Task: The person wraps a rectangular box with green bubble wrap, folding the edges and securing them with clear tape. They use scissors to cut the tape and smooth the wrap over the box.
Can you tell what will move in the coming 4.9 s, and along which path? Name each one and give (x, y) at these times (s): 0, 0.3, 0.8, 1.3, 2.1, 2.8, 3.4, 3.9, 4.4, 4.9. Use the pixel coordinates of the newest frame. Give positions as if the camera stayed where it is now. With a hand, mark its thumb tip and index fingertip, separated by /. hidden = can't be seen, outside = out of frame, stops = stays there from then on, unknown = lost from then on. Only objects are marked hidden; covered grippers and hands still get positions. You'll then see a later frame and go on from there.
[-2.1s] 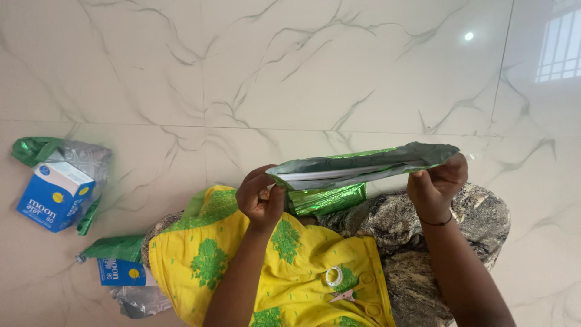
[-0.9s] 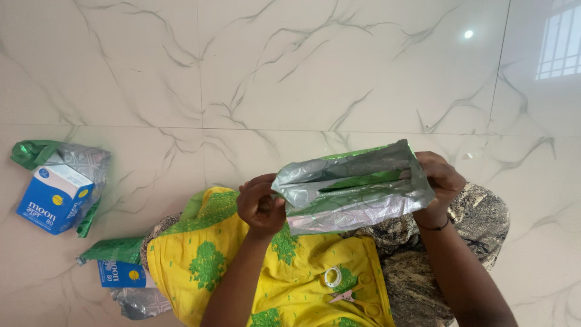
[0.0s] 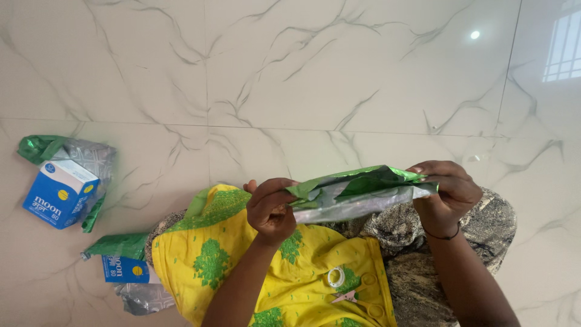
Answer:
flat box wrapped in shiny green foil: (359, 193) (360, 188) (359, 186) (343, 166) (333, 146) (326, 127) (324, 126) (327, 127) (327, 135) (344, 149)
left hand: (293, 194)/(293, 197) (290, 197)/(291, 196) (295, 193)/(289, 191) (292, 174)/(281, 135) (280, 107)/(298, 93) (291, 79)/(299, 73) (286, 80)/(296, 73) (293, 81)/(281, 66) (286, 93)/(277, 85) (264, 143)/(248, 131)
right hand: (423, 191)/(422, 186) (421, 186)/(425, 186) (421, 182)/(427, 182) (416, 160)/(423, 137) (389, 100)/(385, 89) (366, 74)/(365, 71) (363, 83)/(356, 72) (367, 61)/(368, 54) (372, 102)/(380, 96) (418, 147)/(437, 126)

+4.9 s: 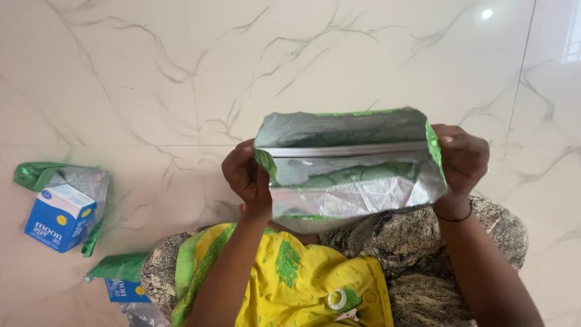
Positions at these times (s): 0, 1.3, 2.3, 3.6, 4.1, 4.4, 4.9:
flat box wrapped in shiny green foil: (345, 168) (365, 178) (365, 181) (372, 186) (371, 190) (371, 189) (366, 189)
left hand: (262, 161)/(245, 151) (273, 175)/(264, 172) (258, 208)/(254, 201) (281, 180)/(278, 182) (281, 185)/(282, 184) (286, 188)/(282, 189) (285, 186)/(282, 190)
right hand: (425, 166)/(446, 143) (438, 172)/(454, 154) (440, 182)/(458, 158) (496, 188)/(474, 171) (446, 186)/(453, 177) (448, 181)/(456, 180) (455, 199)/(452, 186)

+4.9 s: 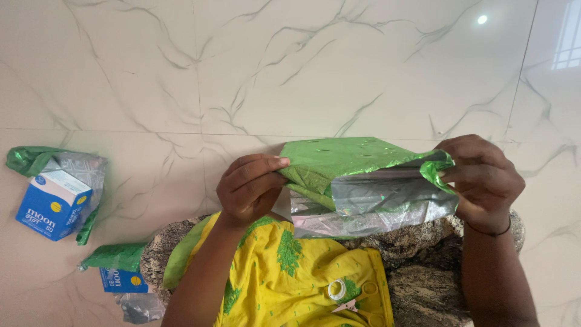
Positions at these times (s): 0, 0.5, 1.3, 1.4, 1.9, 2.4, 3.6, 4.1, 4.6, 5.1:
left hand: (283, 173)/(280, 177) (284, 177)/(280, 179) (287, 179)/(282, 180) (286, 179)/(281, 180) (289, 184)/(285, 185) (285, 185)/(282, 188) (292, 189)/(287, 190) (290, 187)/(285, 189) (285, 190)/(282, 193) (283, 192)/(282, 194)
right hand: (451, 189)/(449, 176) (451, 209)/(422, 208) (481, 169)/(490, 148) (460, 188)/(469, 164) (436, 175)/(447, 166) (471, 190)/(485, 185) (502, 205)/(526, 172) (445, 182)/(458, 176) (438, 183)/(442, 182) (431, 180)/(439, 184)

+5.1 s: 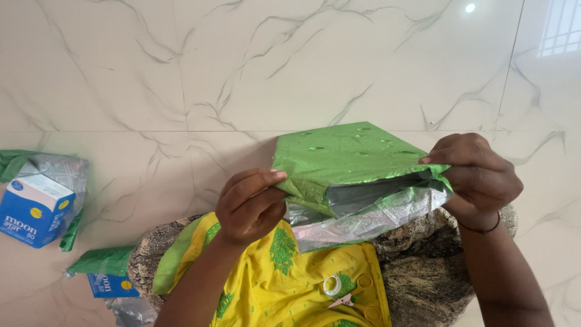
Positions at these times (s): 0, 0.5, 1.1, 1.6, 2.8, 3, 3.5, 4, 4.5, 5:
flat box wrapped in shiny green foil: (359, 171) (358, 171) (355, 174) (355, 149) (346, 125) (341, 114) (341, 116) (343, 123) (338, 132) (343, 141)
left hand: (281, 191)/(280, 193) (299, 237)/(281, 191) (291, 202)/(287, 208) (280, 164)/(261, 125) (301, 83)/(304, 76) (300, 63)/(302, 62) (300, 61)/(302, 56) (291, 63)/(302, 52) (295, 93)/(299, 86) (290, 112)/(298, 104)
right hand: (432, 174)/(439, 177) (429, 168)/(439, 176) (424, 173)/(442, 187) (432, 141)/(450, 121) (395, 57)/(387, 62) (383, 41)/(375, 49) (383, 51)/(372, 49) (389, 54)/(378, 45) (383, 74)/(376, 74) (380, 93)/(375, 90)

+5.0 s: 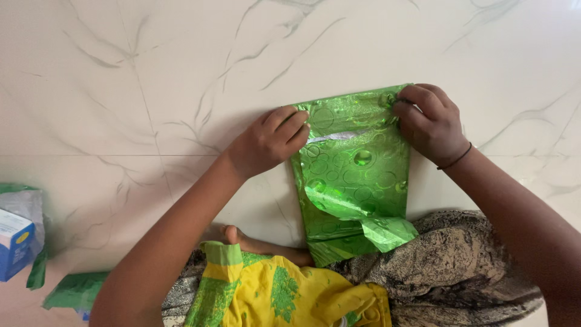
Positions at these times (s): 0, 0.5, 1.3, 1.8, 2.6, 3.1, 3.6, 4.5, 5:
left hand: (293, 135)/(301, 127) (293, 140)/(299, 133) (302, 139)/(306, 128) (305, 133)/(304, 130) (306, 137)/(311, 135) (308, 135)/(316, 127) (312, 136)/(319, 127) (304, 158)/(316, 137) (307, 132)/(311, 130)
right hand: (400, 112)/(396, 111) (392, 120)/(379, 111) (388, 129)/(381, 114) (377, 126)/(384, 116) (378, 130)/(370, 118) (368, 135)/(370, 121) (375, 128)/(376, 125) (381, 141)/(372, 131) (374, 130)/(373, 126)

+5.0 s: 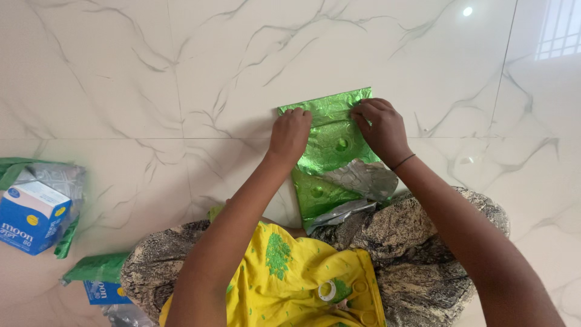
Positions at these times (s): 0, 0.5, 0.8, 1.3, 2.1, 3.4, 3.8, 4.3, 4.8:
flat box wrapped in shiny green foil: (334, 156) (337, 157) (338, 159) (327, 137) (335, 95) (343, 91) (344, 84) stops
left hand: (300, 125)/(304, 122) (298, 124)/(306, 98) (307, 131)/(301, 104) (281, 124)/(276, 110) (344, 161)/(332, 163) (298, 145)/(304, 129) (292, 146)/(301, 128) stops
right hand: (355, 115)/(354, 112) (354, 118)/(376, 98) (354, 120)/(374, 100) (333, 89)/(342, 66) (284, 147)/(286, 148) (391, 78)/(405, 49) (396, 16)/(405, 3) (406, 75)/(404, 73) (351, 47)/(361, 10)

